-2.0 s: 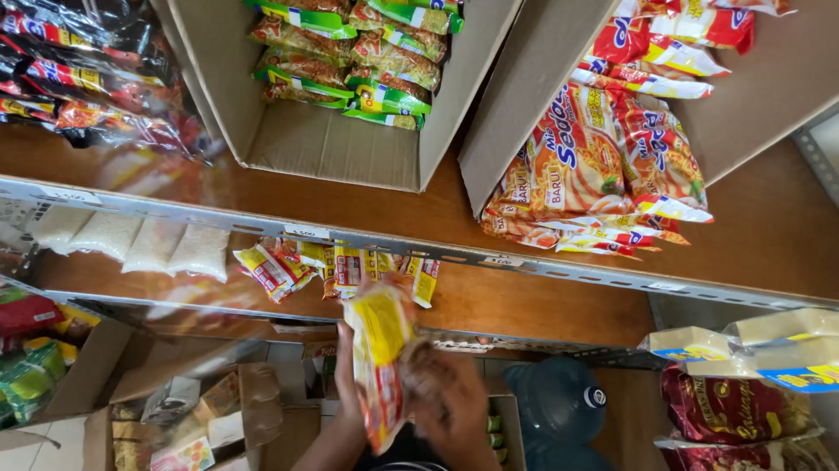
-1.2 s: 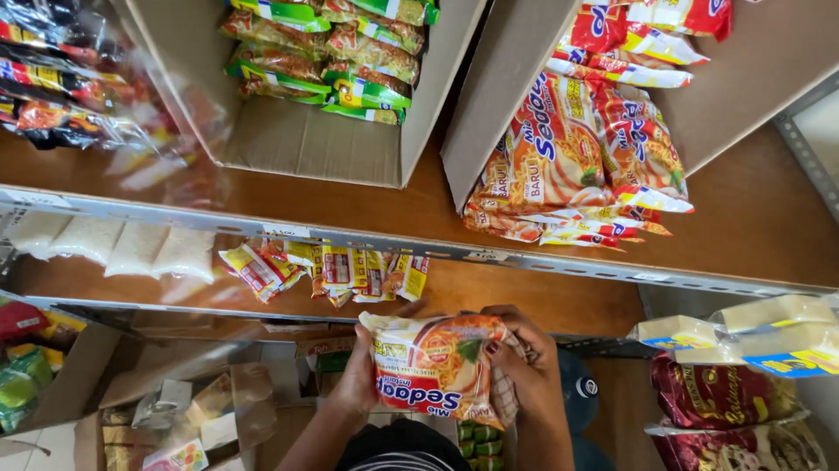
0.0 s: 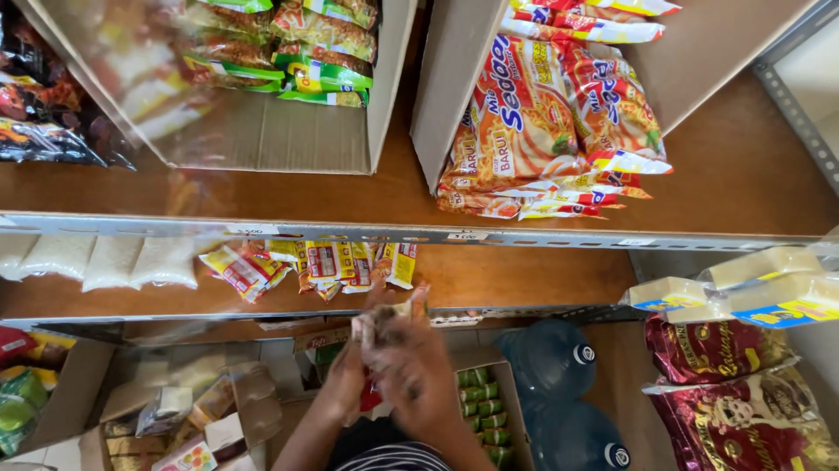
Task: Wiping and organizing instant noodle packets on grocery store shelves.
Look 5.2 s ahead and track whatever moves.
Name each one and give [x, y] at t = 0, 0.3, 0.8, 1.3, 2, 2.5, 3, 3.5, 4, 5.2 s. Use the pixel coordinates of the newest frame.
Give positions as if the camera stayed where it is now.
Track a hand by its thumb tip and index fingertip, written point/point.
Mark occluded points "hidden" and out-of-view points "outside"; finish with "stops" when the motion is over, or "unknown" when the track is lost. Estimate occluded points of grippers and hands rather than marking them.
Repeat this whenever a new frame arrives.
orange Mie Sedaap noodle packet: [380, 343] [395, 353] [371, 326] [376, 334] [395, 336] [399, 331] [367, 319] [355, 323] [368, 366] [483, 348]
checkered wiping cloth: [383, 330] [442, 311] [434, 325] [448, 319] [389, 349] [377, 365] [358, 376] [359, 358] hidden [524, 373]
left hand: [350, 320]/[384, 303] [357, 322]/[391, 284] [309, 316]/[341, 271] [310, 319]/[350, 277] [348, 322]/[388, 290] [350, 324]/[392, 289] [319, 320]/[358, 286] [303, 325]/[350, 294] [256, 341]/[330, 301] [410, 336]/[432, 340]
right hand: [400, 355]/[403, 349] [445, 312]/[448, 295] [432, 336]/[430, 312] [443, 319]/[440, 300] [390, 375]/[384, 352] [385, 380]/[377, 360] [355, 406]/[351, 388] [367, 385]/[356, 368] [447, 317]/[438, 310] [503, 374]/[511, 368]

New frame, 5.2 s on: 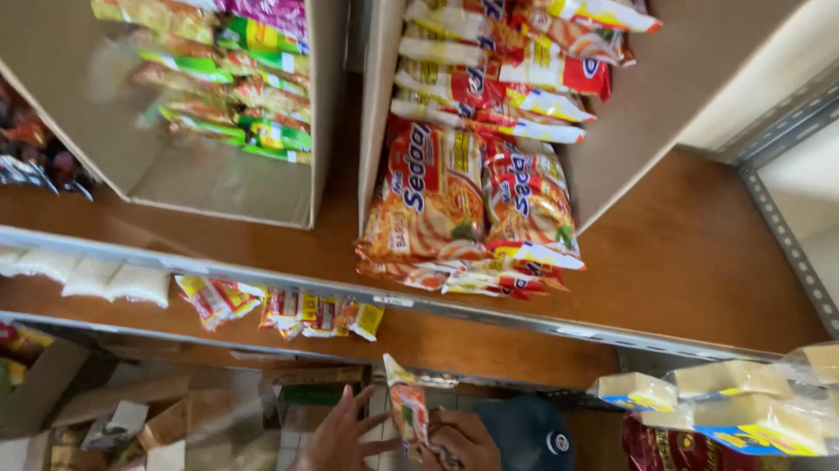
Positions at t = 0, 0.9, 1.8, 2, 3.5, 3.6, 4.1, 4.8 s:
orange Mie Sedaap noodle packet: [409, 409] [413, 442] [445, 443] outside [438, 446] [439, 427] [506, 271] [478, 201]
orange Mie Sedaap noodle packet: hidden hidden hidden [489, 427] [415, 467] hidden hidden hidden
checkered wiping cloth: [446, 445] [457, 424] outside [490, 470] [487, 427] [449, 469] [491, 458] outside
left hand: [348, 384]/[376, 392] [408, 412]/[438, 423] [406, 443]/[454, 419] outside/[505, 452] outside/[420, 398] [421, 466]/[408, 385] [482, 261]/[449, 170] [511, 236]/[537, 184]
right hand: [425, 442]/[433, 436] [459, 447]/[454, 430] outside/[448, 466] [489, 460]/[485, 442] [478, 438]/[484, 418] outside/[445, 464] outside/[495, 450] outside

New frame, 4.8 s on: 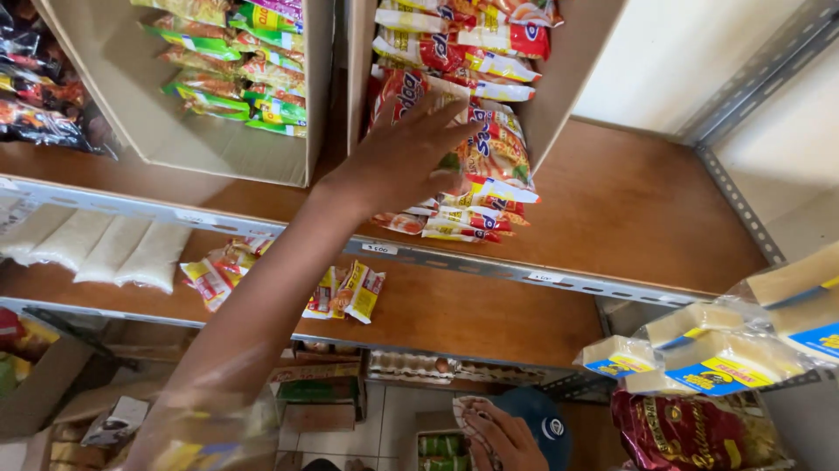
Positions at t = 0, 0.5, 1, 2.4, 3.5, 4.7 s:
orange Mie Sedaap noodle packet: [417, 124] [418, 107] [397, 99] stops
checkered wiping cloth: [477, 425] [470, 420] [447, 389] [381, 401] [287, 422] [271, 302]
left hand: [450, 160]/[469, 113] [449, 152]/[457, 107] [433, 183]/[440, 141] [310, 293]/[295, 272] [284, 363]/[340, 348] [215, 355]/[270, 328]
right hand: [472, 437]/[469, 418] [468, 428]/[463, 408] [446, 405]/[442, 383] [388, 402]/[391, 393] [315, 432]/[294, 411] [261, 330]/[260, 311]

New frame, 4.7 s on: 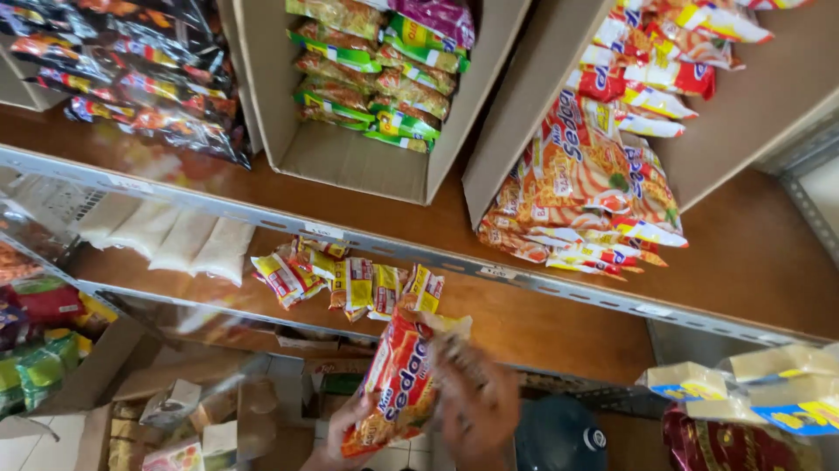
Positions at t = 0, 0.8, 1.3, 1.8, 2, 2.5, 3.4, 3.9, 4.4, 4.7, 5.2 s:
checkered wiping cloth: [452, 356] [453, 341] [466, 372] [463, 340] [393, 381] [418, 356] [381, 394] [397, 387] [385, 395] [380, 365] [434, 380]
left hand: [370, 390]/[404, 360] [352, 363]/[394, 364] [352, 327]/[393, 332] [386, 352]/[415, 352] [386, 356]/[414, 365] [386, 381]/[421, 341] [379, 349]/[417, 360] [360, 328]/[399, 318] [328, 316]/[370, 299] [348, 324]/[325, 294] [319, 323]/[334, 308]
right hand: [443, 383]/[443, 365] [445, 359]/[450, 336] [449, 373]/[452, 354] [446, 350]/[450, 336] [405, 392]/[401, 377] [433, 371]/[424, 355] [399, 397]/[387, 383] [413, 400]/[397, 379] [398, 410]/[385, 391] [349, 393]/[381, 337] [423, 343]/[419, 329]

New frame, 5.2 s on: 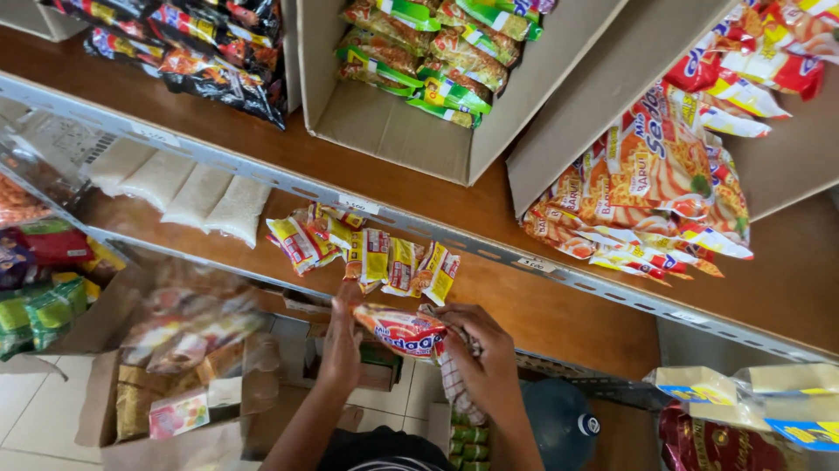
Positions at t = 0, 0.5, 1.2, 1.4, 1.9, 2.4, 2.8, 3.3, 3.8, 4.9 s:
checkered wiping cloth: [459, 373] [481, 370] [451, 355] [404, 347] [417, 361] [498, 373] [500, 389] [486, 364] [503, 449] [548, 414]
left hand: [334, 302]/[348, 285] [353, 304]/[376, 289] [387, 330]/[407, 303] [380, 335]/[395, 308] [364, 335]/[387, 316] [375, 343]/[392, 305] [389, 347]/[416, 313] [404, 352]/[432, 321] [398, 338]/[426, 314] [504, 375]/[534, 394]
right hand: [448, 334]/[444, 318] [475, 325]/[469, 316] [449, 325]/[444, 306] [412, 358]/[406, 332] [430, 377]/[421, 355] [483, 387]/[485, 362] [504, 367]/[510, 346] [490, 357]/[491, 342] [508, 398]/[506, 386] [547, 431]/[553, 416]

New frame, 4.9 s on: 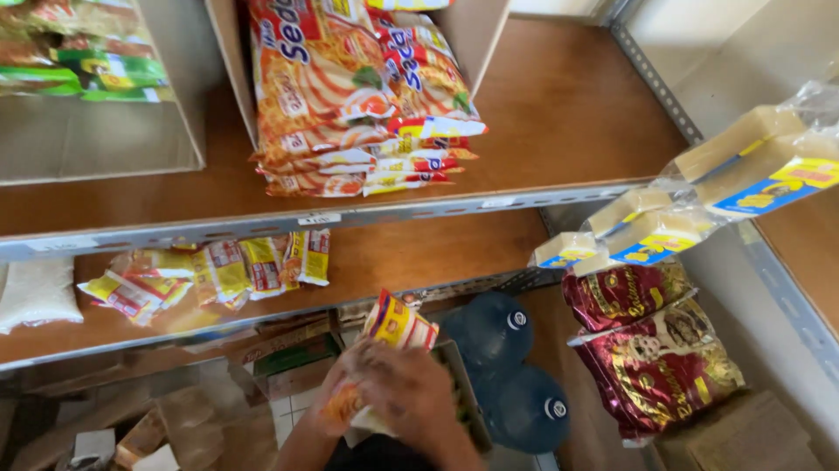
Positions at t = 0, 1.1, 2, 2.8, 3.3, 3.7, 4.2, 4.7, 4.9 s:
checkered wiping cloth: [367, 364] [489, 409] [494, 342] [493, 331] [476, 344] [539, 351] [467, 342] [484, 356] [509, 347]
left hand: [357, 337]/[393, 340] [478, 319]/[477, 289] [480, 352]/[464, 301] [459, 316]/[438, 290] [435, 315]/[433, 296] [459, 334]/[435, 294] [470, 377]/[469, 337] [450, 337]/[430, 286] [427, 353]/[412, 295]
right hand: [375, 379]/[369, 364] [500, 373]/[511, 350] [510, 352]/[510, 335] [491, 348]/[489, 326] [485, 358]/[486, 338] [529, 358]/[535, 341] [485, 346]/[479, 331] [487, 355]/[487, 338] [505, 324]/[500, 312]

